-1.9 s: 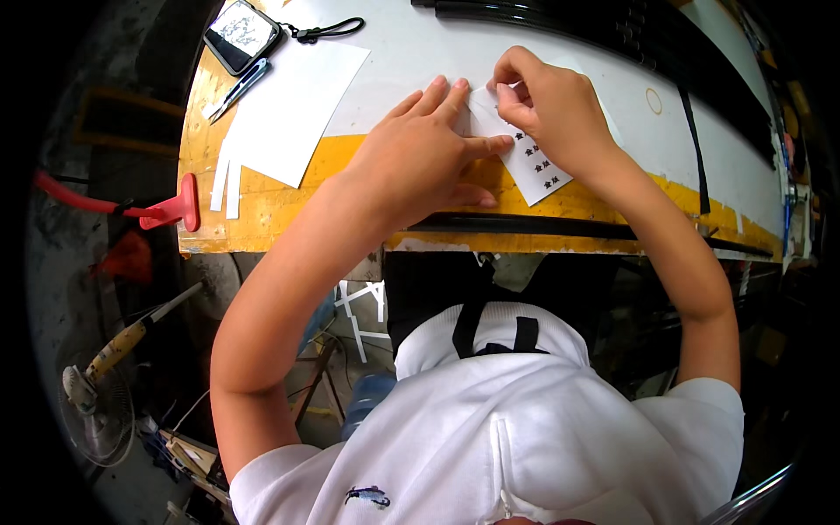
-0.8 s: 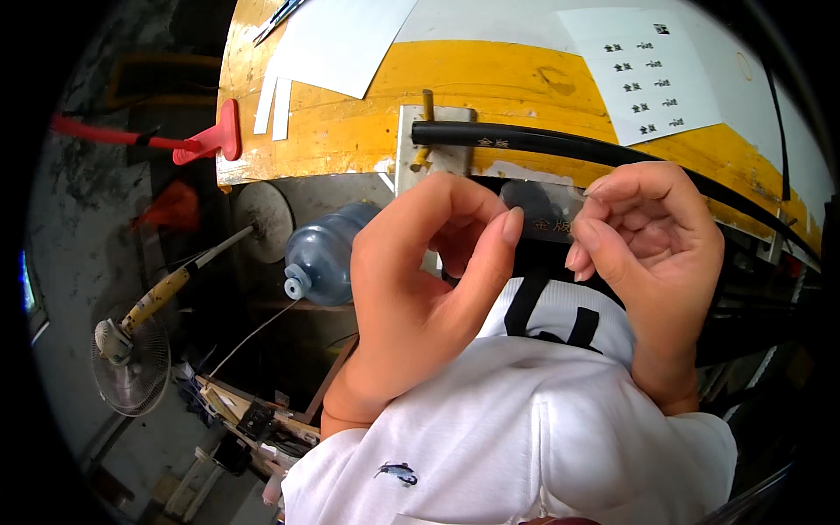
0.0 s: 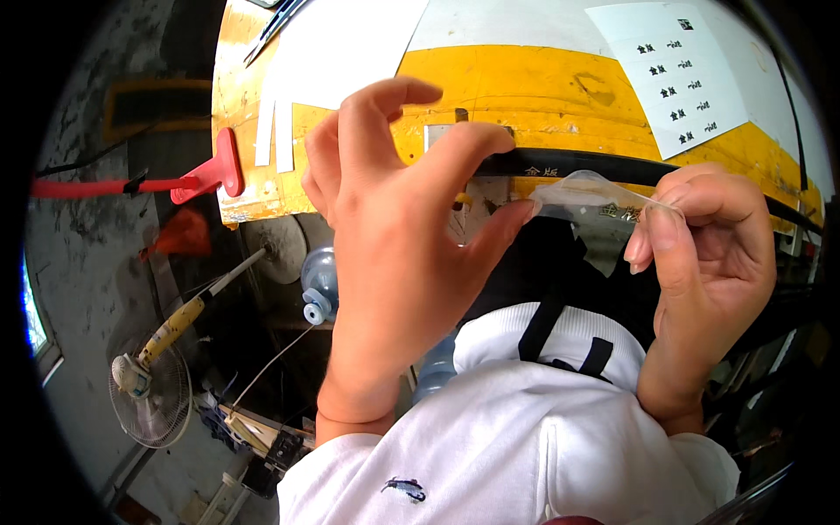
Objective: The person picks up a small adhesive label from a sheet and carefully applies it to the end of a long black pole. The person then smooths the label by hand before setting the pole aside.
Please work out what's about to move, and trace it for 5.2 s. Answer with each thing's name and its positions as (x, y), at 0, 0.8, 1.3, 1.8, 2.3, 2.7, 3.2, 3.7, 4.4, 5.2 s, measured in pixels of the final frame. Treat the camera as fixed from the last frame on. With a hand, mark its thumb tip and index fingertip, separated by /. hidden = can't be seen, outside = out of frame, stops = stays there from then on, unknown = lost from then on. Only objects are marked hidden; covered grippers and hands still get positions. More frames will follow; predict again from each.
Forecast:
clear label with two gold characters: (597, 201) (571, 183) (539, 171) stops
left hand: (484, 204)/(489, 152) (515, 198)/(482, 152) (496, 178)/(466, 189) (492, 173)/(467, 182) (485, 169)/(478, 157) (486, 171)/(475, 169) (490, 173)/(464, 182) stops
right hand: (660, 205)/(676, 202) (634, 194)/(652, 182) (589, 185)/(597, 171) (573, 185)/(590, 137) (571, 189)/(589, 132) stops

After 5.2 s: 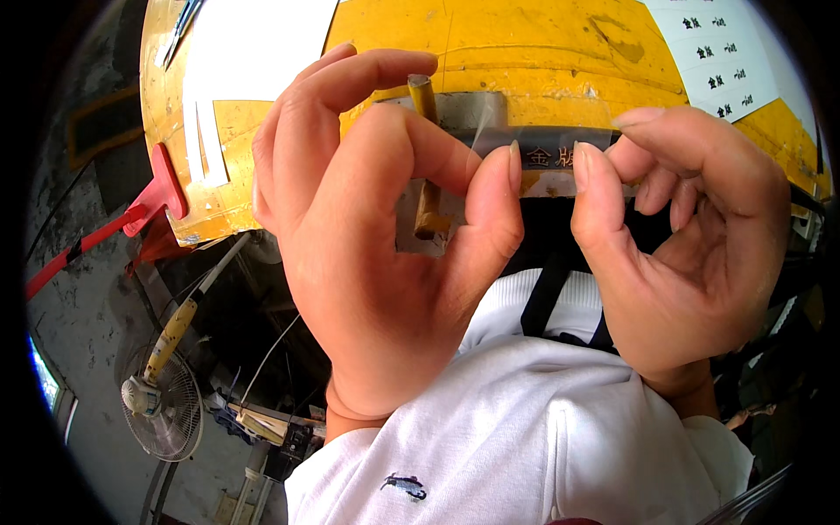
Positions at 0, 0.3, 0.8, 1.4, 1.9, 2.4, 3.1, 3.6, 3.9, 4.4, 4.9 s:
long black pole with gold lettering: (797, 196) (797, 196) (797, 196) (797, 196) (801, 238) hidden hidden hidden hidden (756, 324) hidden
clear label with two gold characters: (547, 155) (546, 153) (546, 153) (536, 146) (561, 167) (744, 404) (756, 372) (758, 378) (741, 361) hidden hidden
left hand: (481, 157)/(445, 183) (492, 153)/(450, 180) (486, 154)/(449, 179) (475, 152)/(441, 173) (479, 189)/(458, 129) (680, 449)/(666, 400) (710, 415)/(695, 388) (721, 413)/(697, 379) (703, 389)/(688, 355) (694, 329)/(701, 330) (730, 345)/(738, 348)
right hand: (589, 168)/(635, 105) (587, 166)/(632, 101) (594, 163)/(626, 106) (593, 226)/(561, 143) (708, 188)/(719, 155) unknown

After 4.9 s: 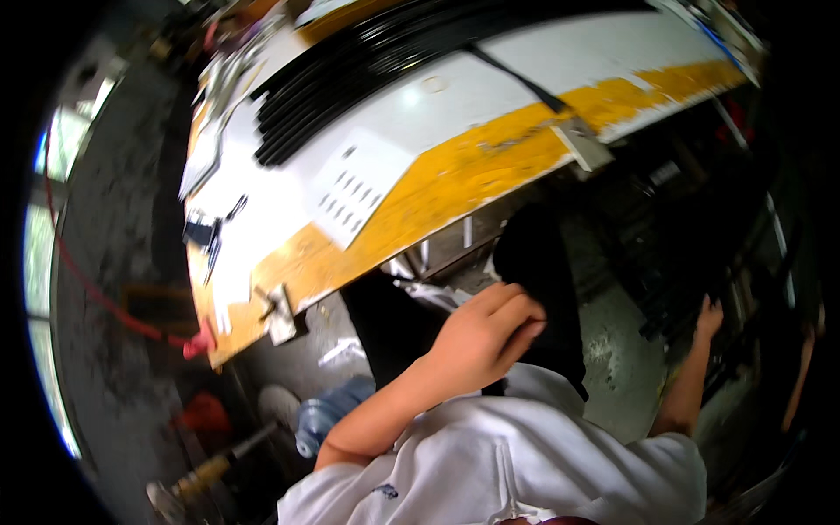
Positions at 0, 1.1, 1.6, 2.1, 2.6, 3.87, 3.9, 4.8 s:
clear label with gold script: hidden (345, 182) (345, 182) (345, 182) (346, 182) (400, 159) (411, 157) (573, 141)
left hand: (531, 328)/(532, 322) (260, 343)/(321, 307) (378, 250)/(354, 214) (397, 251)/(371, 208) (393, 246)/(371, 208) (366, 209)/(356, 180) (365, 193)/(357, 165) (441, 112)/(417, 94)
right hand: (703, 291)/(712, 292) (464, 57)/(451, 48) (371, 175)/(362, 162) (371, 168)/(361, 154) (363, 178)/(350, 171) (414, 154)/(417, 147) (424, 151)/(427, 145) (583, 141)/(588, 137)

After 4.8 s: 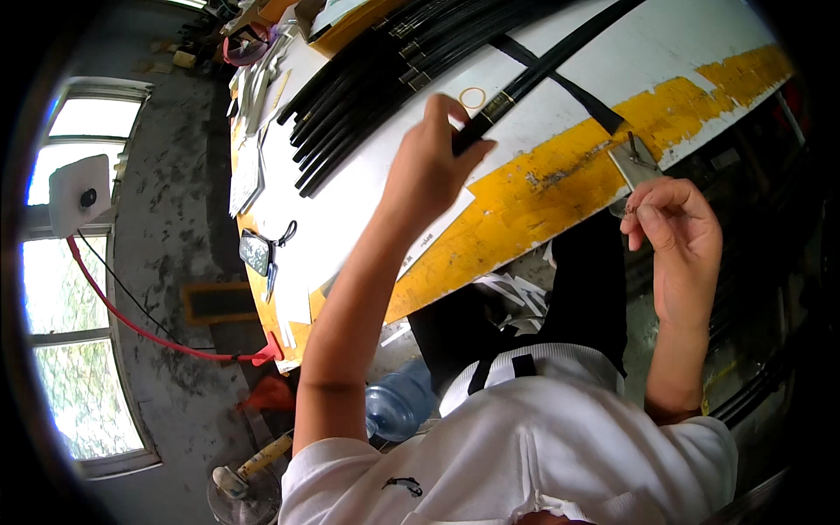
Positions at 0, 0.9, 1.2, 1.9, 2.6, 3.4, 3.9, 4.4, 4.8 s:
long black pole with gold rings and lettering: (496, 109) (526, 287) (525, 290) (526, 287) (530, 288) (529, 303) (520, 301) (523, 297) (524, 293)
clear label with gold script: (629, 210) (536, 317) (521, 318) (522, 310) (529, 309) (534, 339) (521, 322) (522, 315) (525, 310)
left hand: (486, 142)/(457, 120) (471, 333)/(554, 246) (494, 328)/(554, 272) (488, 315)/(549, 268) (496, 324)/(552, 267) (484, 341)/(553, 274) (487, 340)/(554, 277) (504, 331)/(559, 275) (499, 324)/(551, 273)
right hand: (640, 208)/(647, 202) (566, 313)/(591, 307) (548, 318)/(566, 313) (550, 311)/(567, 305) (555, 313)/(571, 308) (562, 346)/(584, 337) (551, 325)/(569, 318) (551, 320)/(569, 314) (553, 314)/(569, 308)

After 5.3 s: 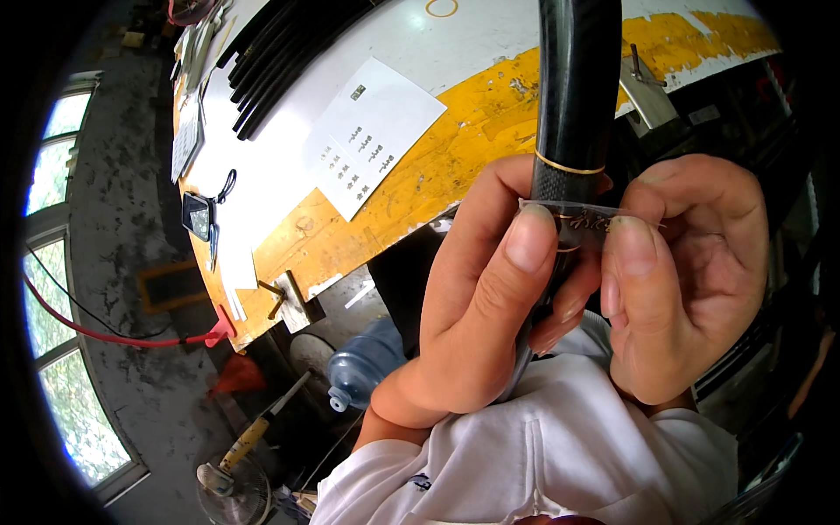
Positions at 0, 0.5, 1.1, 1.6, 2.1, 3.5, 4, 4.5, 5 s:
long black pole with gold rings and lettering: (567, 197) (582, 213) (575, 233) (592, 236) (589, 239) (719, 27) (573, 94) (496, 113) (512, 127)
clear label with gold script: (588, 222) (575, 220) (561, 231) (581, 226) (573, 237) hidden hidden hidden hidden
left hand: (526, 222)/(585, 174) (486, 199)/(569, 195) (501, 193)/(575, 202) (500, 176)/(587, 275) (483, 193)/(593, 274) (525, 240)/(507, 182) (406, 202)/(358, 155) (407, 201)/(382, 183) (404, 207)/(389, 195)
right hand: (633, 222)/(664, 167) (622, 218)/(674, 184) (611, 229)/(661, 204) (577, 258)/(543, 162) (559, 218)/(551, 189) (767, 109)/(770, 97) (763, 89)/(763, 74) (731, 40)/(719, 16) (740, 41)/(732, 18)

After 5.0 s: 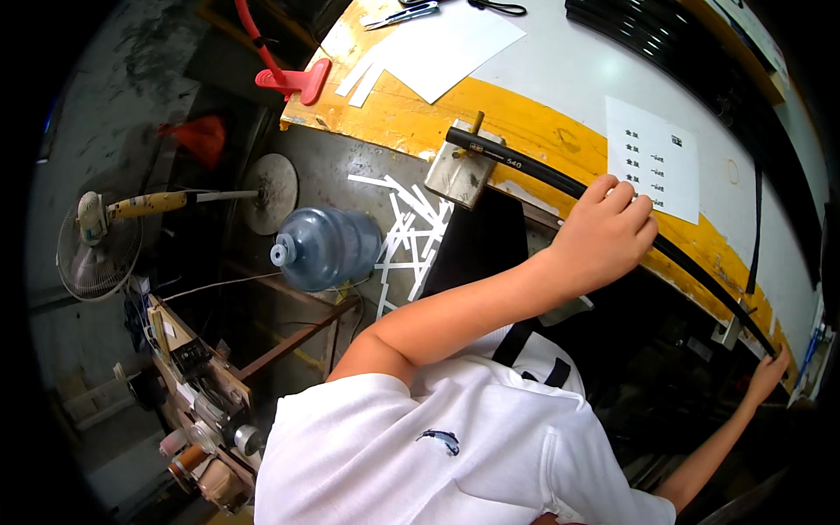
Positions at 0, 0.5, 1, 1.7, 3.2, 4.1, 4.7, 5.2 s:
long black pole with gold rings and lettering: (663, 245) (670, 253) (680, 259) stops
clear label with two gold characters: (631, 134) (631, 134) (631, 134) (631, 134) (600, 192) (507, 180) (503, 164) (503, 163)
left hand: (636, 234)/(644, 220) (637, 242)/(648, 228) (648, 261)/(647, 212) (642, 264)/(630, 180) (537, 184)/(556, 162) (478, 173)/(466, 165) (467, 153)/(455, 151) (473, 151)/(460, 149)
right hand: (775, 355)/(785, 343) (752, 274)/(754, 253) (664, 178)/(666, 155) (645, 161)/(647, 151) (630, 198)/(638, 188) (529, 183)/(542, 170) (526, 175)/(538, 150) (521, 174)/(536, 150)

